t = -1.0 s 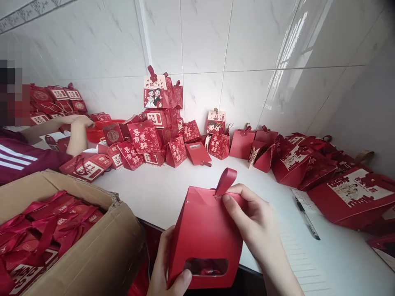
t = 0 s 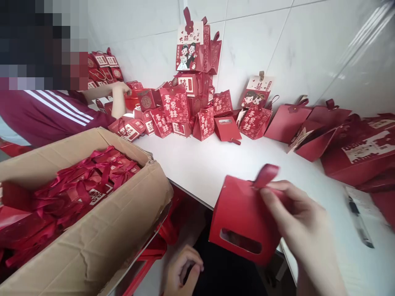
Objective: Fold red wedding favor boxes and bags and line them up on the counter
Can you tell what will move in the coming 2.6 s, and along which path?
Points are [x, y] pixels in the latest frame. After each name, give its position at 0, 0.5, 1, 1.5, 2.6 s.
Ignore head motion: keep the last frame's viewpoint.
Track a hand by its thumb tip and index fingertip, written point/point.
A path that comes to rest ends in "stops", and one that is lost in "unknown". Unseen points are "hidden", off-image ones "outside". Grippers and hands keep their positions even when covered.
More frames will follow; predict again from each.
plain red favor box with window: [246, 220] [246, 252] [246, 252] [280, 236] [241, 205]
left hand: [202, 261]/[206, 266] [241, 195]/[236, 201] [229, 198]/[226, 192] [238, 256]/[223, 197] [207, 201]/[208, 188]
right hand: [266, 189]/[264, 193] [262, 200]/[251, 204] [270, 202]/[260, 205] [379, 227]/[363, 229] [247, 206]/[243, 206]

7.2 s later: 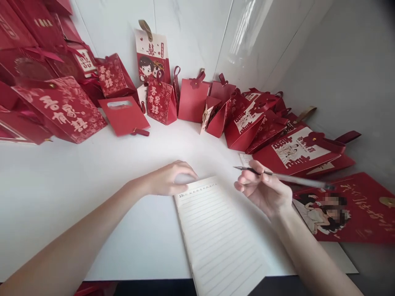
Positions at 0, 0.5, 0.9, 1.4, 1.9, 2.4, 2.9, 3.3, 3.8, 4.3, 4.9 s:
clear pen with black grip: [284, 178] [202, 182] [196, 183] [190, 187] [188, 187] [236, 187] [269, 221] stops
red favor box with white wedding-couple panel: [246, 122] [246, 122] [246, 122] [246, 122] [246, 122] [246, 122] [246, 122] [246, 122] [244, 123] [176, 152] [160, 154]
left hand: [185, 188]/[197, 182] [183, 194]/[199, 185] [182, 193]/[197, 188] [182, 192]/[197, 187] [183, 194]/[198, 186] [181, 192]/[196, 186] [183, 164]/[187, 169] [179, 161]/[173, 170] [177, 167]/[173, 174] [156, 140]/[157, 129] [136, 133]/[143, 138]
right hand: [260, 173]/[260, 178] [191, 176]/[199, 185] [187, 186]/[201, 196] [188, 191]/[198, 199] [190, 185]/[203, 197] [242, 176]/[240, 172] [246, 175]/[244, 165] [272, 165]/[264, 175] [254, 106]/[260, 111] [194, 133]/[196, 136] [156, 168]/[177, 134]

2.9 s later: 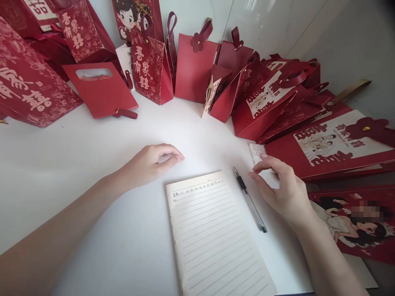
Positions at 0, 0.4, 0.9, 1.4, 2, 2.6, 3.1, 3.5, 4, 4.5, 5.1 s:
red favor box with white wedding-couple panel: [263, 105] [263, 105] [260, 104] [168, 143] [144, 146] [145, 177] [135, 188] [129, 192] [131, 192] [135, 192] [137, 191]
left hand: [178, 157]/[183, 162] [173, 153]/[165, 163] [170, 160]/[165, 169] [135, 126]/[139, 109] [87, 115]/[105, 123] [126, 138]/[83, 125] [113, 116]/[84, 121] [92, 129]/[65, 126] [96, 133]/[98, 128] unknown
right hand: [257, 172]/[256, 161] [297, 165]/[281, 175] [282, 77]/[287, 86] [190, 117]/[194, 122] [137, 166]/[162, 118] [158, 141]/[162, 148] [140, 152]/[145, 153] [146, 160]/[141, 147] [161, 164]/[109, 161] [162, 161]/[127, 155] [161, 161]/[130, 154]

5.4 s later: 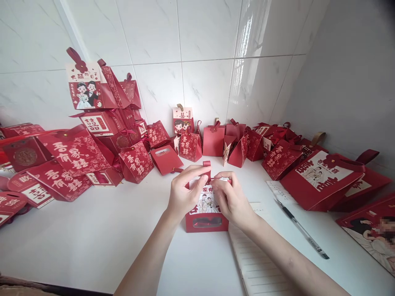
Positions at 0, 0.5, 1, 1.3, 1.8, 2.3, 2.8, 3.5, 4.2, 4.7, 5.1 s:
left hand: [206, 176]/[212, 169] [198, 187]/[213, 167] [207, 185]/[217, 167] [208, 184]/[218, 167] [207, 184]/[216, 167] [207, 183]/[215, 167] [207, 185]/[215, 169] [208, 185]/[202, 156] [209, 185]/[202, 173] [212, 180]/[210, 183] [211, 184]/[220, 179]
right hand: [217, 188]/[209, 184] [218, 187]/[211, 186] [216, 185]/[216, 181] [218, 183]/[215, 186] [217, 185]/[214, 184] [216, 184]/[217, 187] [217, 184]/[217, 188] [217, 186]/[220, 190] [218, 184]/[219, 189] [220, 184]/[219, 183] [221, 182]/[220, 186]

